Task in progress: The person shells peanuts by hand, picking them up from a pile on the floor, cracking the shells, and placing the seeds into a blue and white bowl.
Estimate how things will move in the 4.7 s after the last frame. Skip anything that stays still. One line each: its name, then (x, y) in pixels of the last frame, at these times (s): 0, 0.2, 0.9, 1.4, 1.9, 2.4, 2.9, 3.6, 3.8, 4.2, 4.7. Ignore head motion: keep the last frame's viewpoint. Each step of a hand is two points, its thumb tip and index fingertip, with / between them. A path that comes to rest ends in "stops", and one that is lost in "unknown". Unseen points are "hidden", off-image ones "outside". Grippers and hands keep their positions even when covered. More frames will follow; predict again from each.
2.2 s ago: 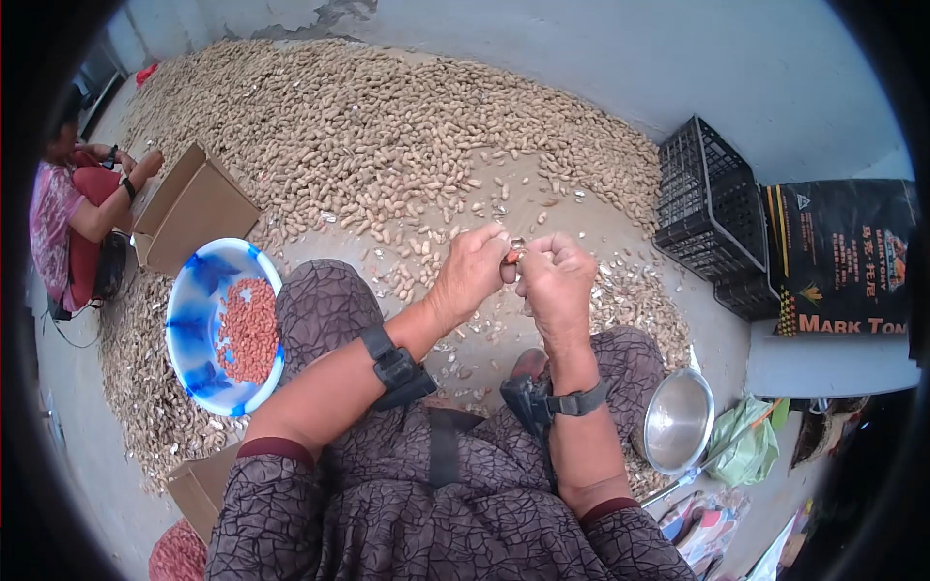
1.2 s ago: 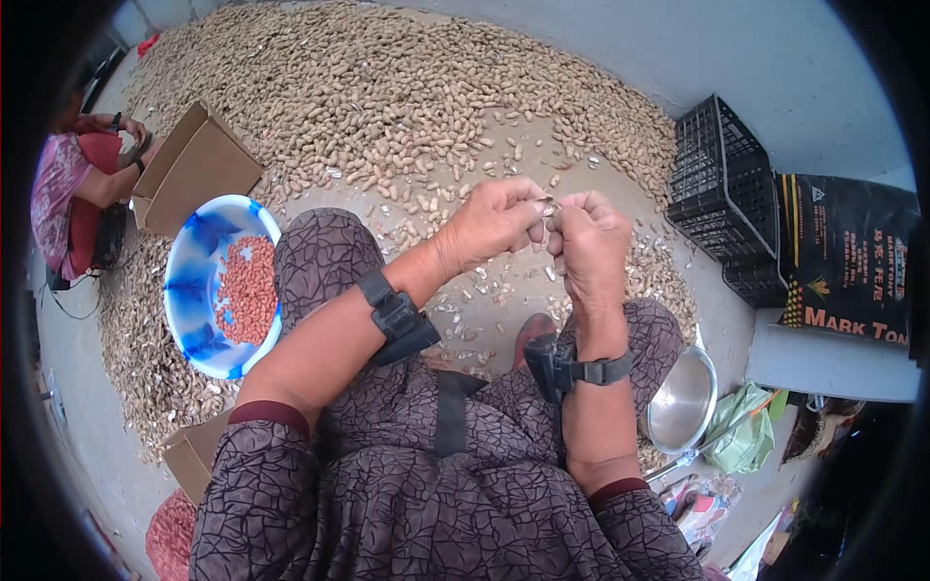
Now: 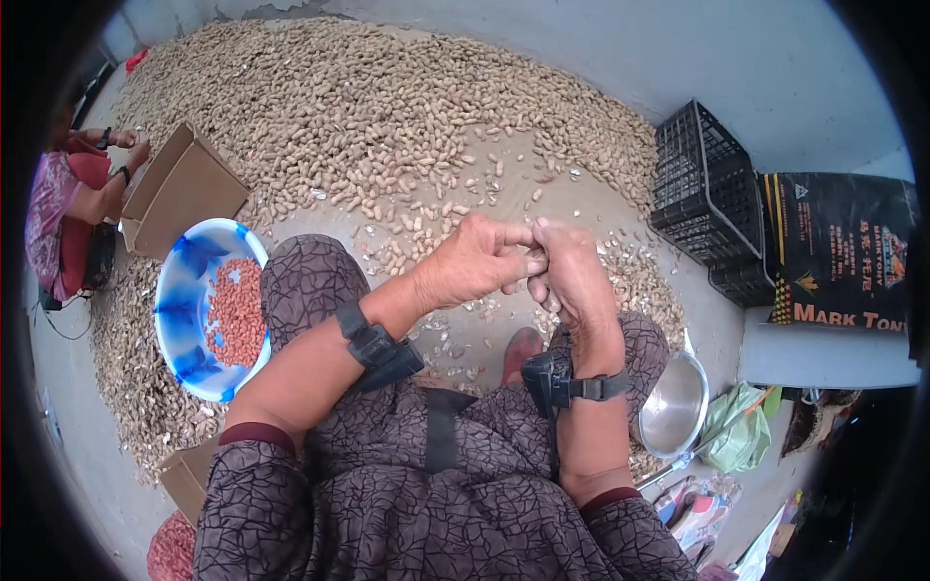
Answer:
peanut pod: hidden hidden (511, 221) (528, 228) (529, 227) (520, 214) (516, 222) (513, 235) stops
left hand: (541, 263)/(552, 259) (539, 261)/(553, 258) (515, 222)/(541, 216) (523, 232)/(548, 221) (526, 223)/(549, 224) (515, 207)/(530, 229) (512, 211)/(517, 230) (507, 217)/(504, 235) (507, 208)/(517, 234) (508, 208)/(523, 228) (506, 209)/(515, 240)
right hand: (542, 223)/(519, 245) (545, 216)/(517, 240) (522, 217)/(503, 208) (519, 231)/(505, 210) (530, 227)/(509, 226) (528, 219)/(517, 218) (529, 224)/(514, 223) (520, 253)/(509, 245) (523, 249)/(511, 237) (528, 245)/(519, 243) (523, 236)/(527, 240)

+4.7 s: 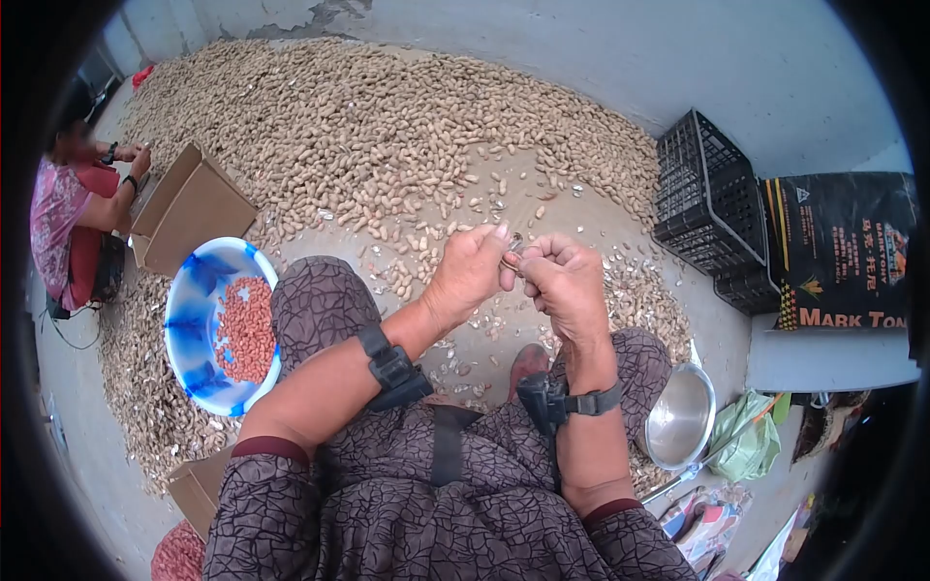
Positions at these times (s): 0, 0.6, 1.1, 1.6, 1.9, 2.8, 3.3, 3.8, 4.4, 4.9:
peanut pod: (514, 251) (534, 268) (528, 280) hidden hidden hidden hidden hidden hidden hidden
peanut pod: hidden hidden hidden hidden (532, 256) (505, 236) (506, 236) (496, 230) (514, 241) (509, 243)
left hand: (505, 229)/(515, 260) (526, 262)/(527, 258) (520, 250)/(526, 261) (544, 288)/(546, 286) (529, 263)/(537, 266) (503, 233)/(509, 235) (502, 224)/(513, 257) (504, 229)/(506, 256) (506, 238)/(515, 263) (504, 236)/(522, 248)
right hand: (522, 256)/(526, 259) (540, 262)/(543, 268) (539, 286)/(542, 300) (555, 233)/(530, 277) (551, 225)/(522, 255) (517, 238)/(520, 242) (519, 228)/(510, 237) (506, 229)/(506, 237) (536, 215)/(527, 237) (502, 263)/(502, 241)

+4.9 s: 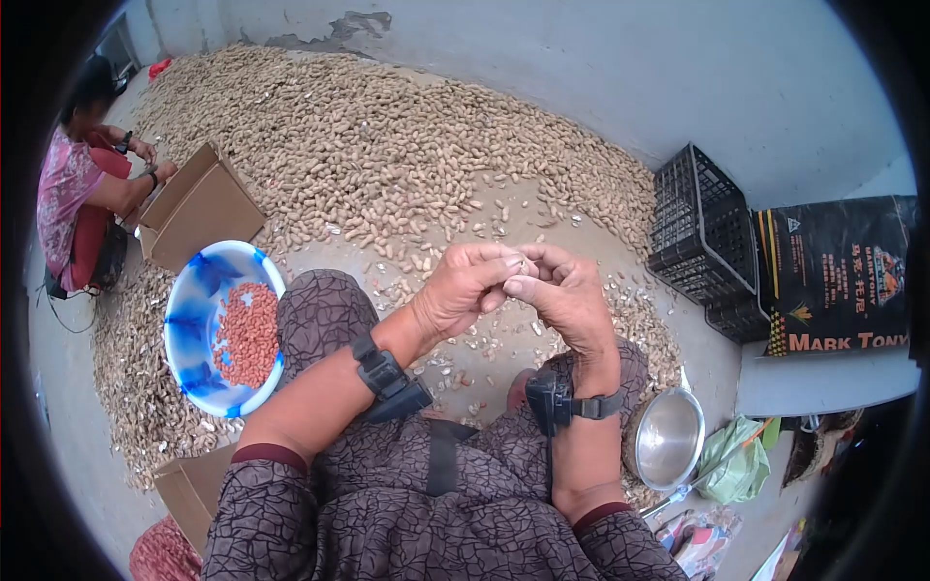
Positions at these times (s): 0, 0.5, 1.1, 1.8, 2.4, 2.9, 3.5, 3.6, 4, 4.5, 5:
peanut pod: (519, 263) (523, 263) (525, 272) (516, 270) (529, 258) (529, 256) (531, 282) hidden hidden hidden hidden
peanut pod: hidden hidden hidden hidden hidden hidden hidden hidden hidden (520, 280) (500, 251)
left hand: (514, 256)/(530, 269) (514, 252)/(526, 273) (515, 256)/(521, 283) (519, 261)/(517, 283) (512, 262)/(523, 272) (515, 272)/(523, 277) (501, 275)/(507, 288) (503, 283)/(506, 298) (523, 284)/(511, 310) (516, 277)/(521, 282) (486, 242)/(497, 246)
right hand: (512, 280)/(512, 261) (513, 274)/(517, 263) (510, 280)/(528, 283) (514, 282)/(521, 286) (533, 259)/(534, 265) (525, 258)/(527, 263) (532, 278)/(541, 292) (523, 312)/(538, 327) (561, 243)/(534, 278) (542, 240)/(511, 268) (543, 253)/(531, 249)

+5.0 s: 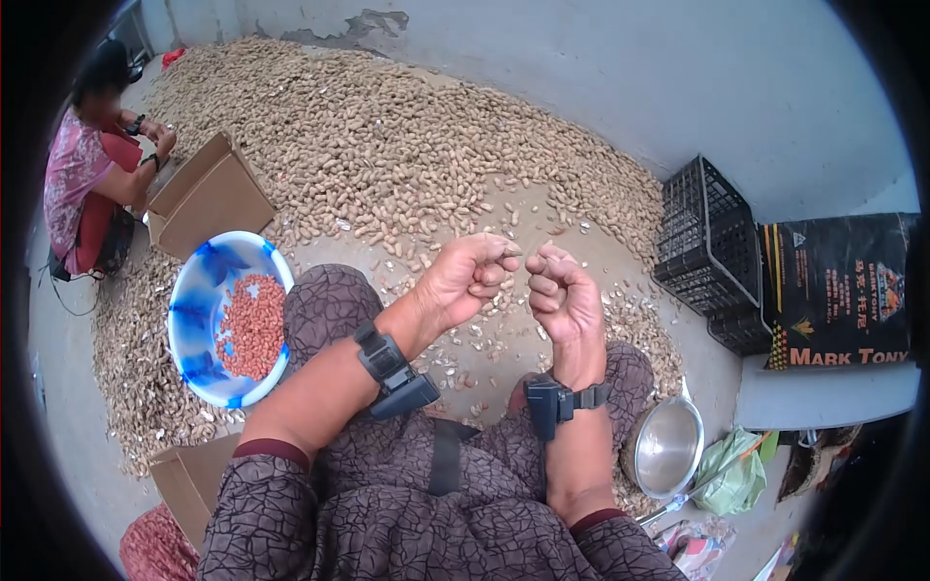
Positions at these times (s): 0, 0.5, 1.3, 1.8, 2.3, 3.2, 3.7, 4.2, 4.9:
peanut pod: (513, 253) (524, 253) (530, 271) (530, 284) (532, 278) (531, 269) (525, 269) (522, 280) hidden
left hand: (500, 244)/(511, 248) (514, 246)/(521, 252) (523, 271)/(525, 270) (521, 289)/(523, 292) (532, 271)/(530, 278) (522, 256)/(529, 268) (517, 254)/(527, 272) (513, 258)/(527, 281) (523, 271)/(535, 280)
right hand: (555, 257)/(543, 253) (532, 263)/(530, 255) (537, 274)/(532, 267) (533, 290)/(528, 290) (539, 276)/(532, 280) (542, 271)/(537, 264) (526, 277)/(531, 266) (528, 291)/(531, 282) (605, 250)/(599, 264)

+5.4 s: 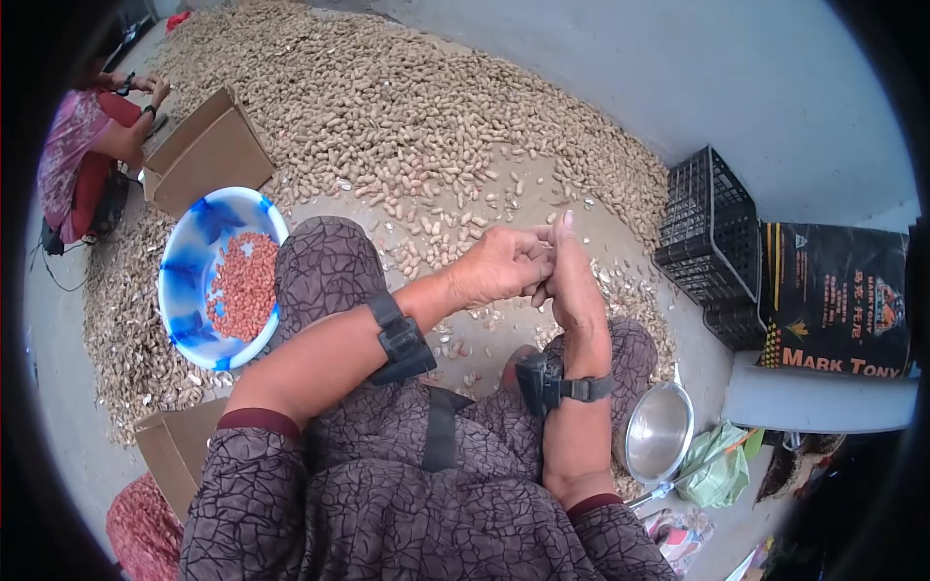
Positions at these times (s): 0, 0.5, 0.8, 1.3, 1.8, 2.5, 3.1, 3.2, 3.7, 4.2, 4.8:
peanut pod: hidden (545, 237) (541, 241) (549, 237) (549, 243) (546, 240) (543, 237) (540, 244) (530, 242) (528, 239) (652, 253)
left hand: (557, 266)/(555, 273) (532, 223)/(540, 235) (533, 222)/(539, 239) (539, 242)/(546, 244) (550, 260)/(568, 250) (556, 250)/(572, 259) (541, 239)/(553, 220) (537, 253)/(546, 232) (525, 233)/(522, 239) (520, 221)/(532, 235) (484, 212)/(498, 228)
right hand: (563, 216)/(526, 243) (551, 243)/(553, 234) (550, 248)/(549, 235) (553, 242)/(556, 221) (548, 249)/(529, 229) (554, 238)/(538, 233) (549, 239)/(540, 243) (546, 248)/(540, 253) (540, 246)/(532, 247) (541, 240)/(535, 239) (634, 256)/(643, 245)

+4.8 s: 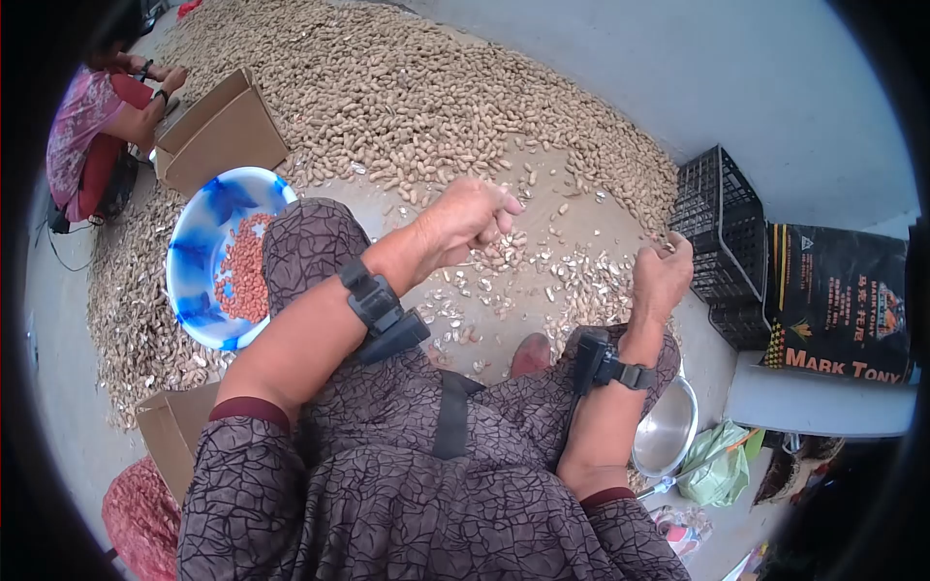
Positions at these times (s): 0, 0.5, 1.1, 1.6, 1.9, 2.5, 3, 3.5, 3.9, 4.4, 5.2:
handful of peanut pods: hidden hidden hidden (513, 250) (509, 251) (522, 273) (516, 289) (523, 274) (514, 193) (492, 182) (529, 182)
left hand: (506, 193)/(518, 210) (440, 107)/(460, 121) (379, 70)/(406, 84) (401, 69)/(410, 89) (412, 89)/(429, 102) (408, 88)/(418, 106) (426, 92)/(431, 109) (444, 87)/(451, 105) (482, 140)/(479, 159) (496, 206)/(474, 208) (474, 163)/(495, 182)
right hand: (648, 245)/(656, 235) (611, 211)/(611, 220) (537, 233)/(534, 236) (516, 247)/(519, 253) (509, 240)/(508, 248) (517, 261)/(518, 261) (511, 279)/(512, 281) (523, 253)/(522, 260) (515, 173)/(518, 182) (490, 179)/(495, 177) (544, 165)/(518, 161)

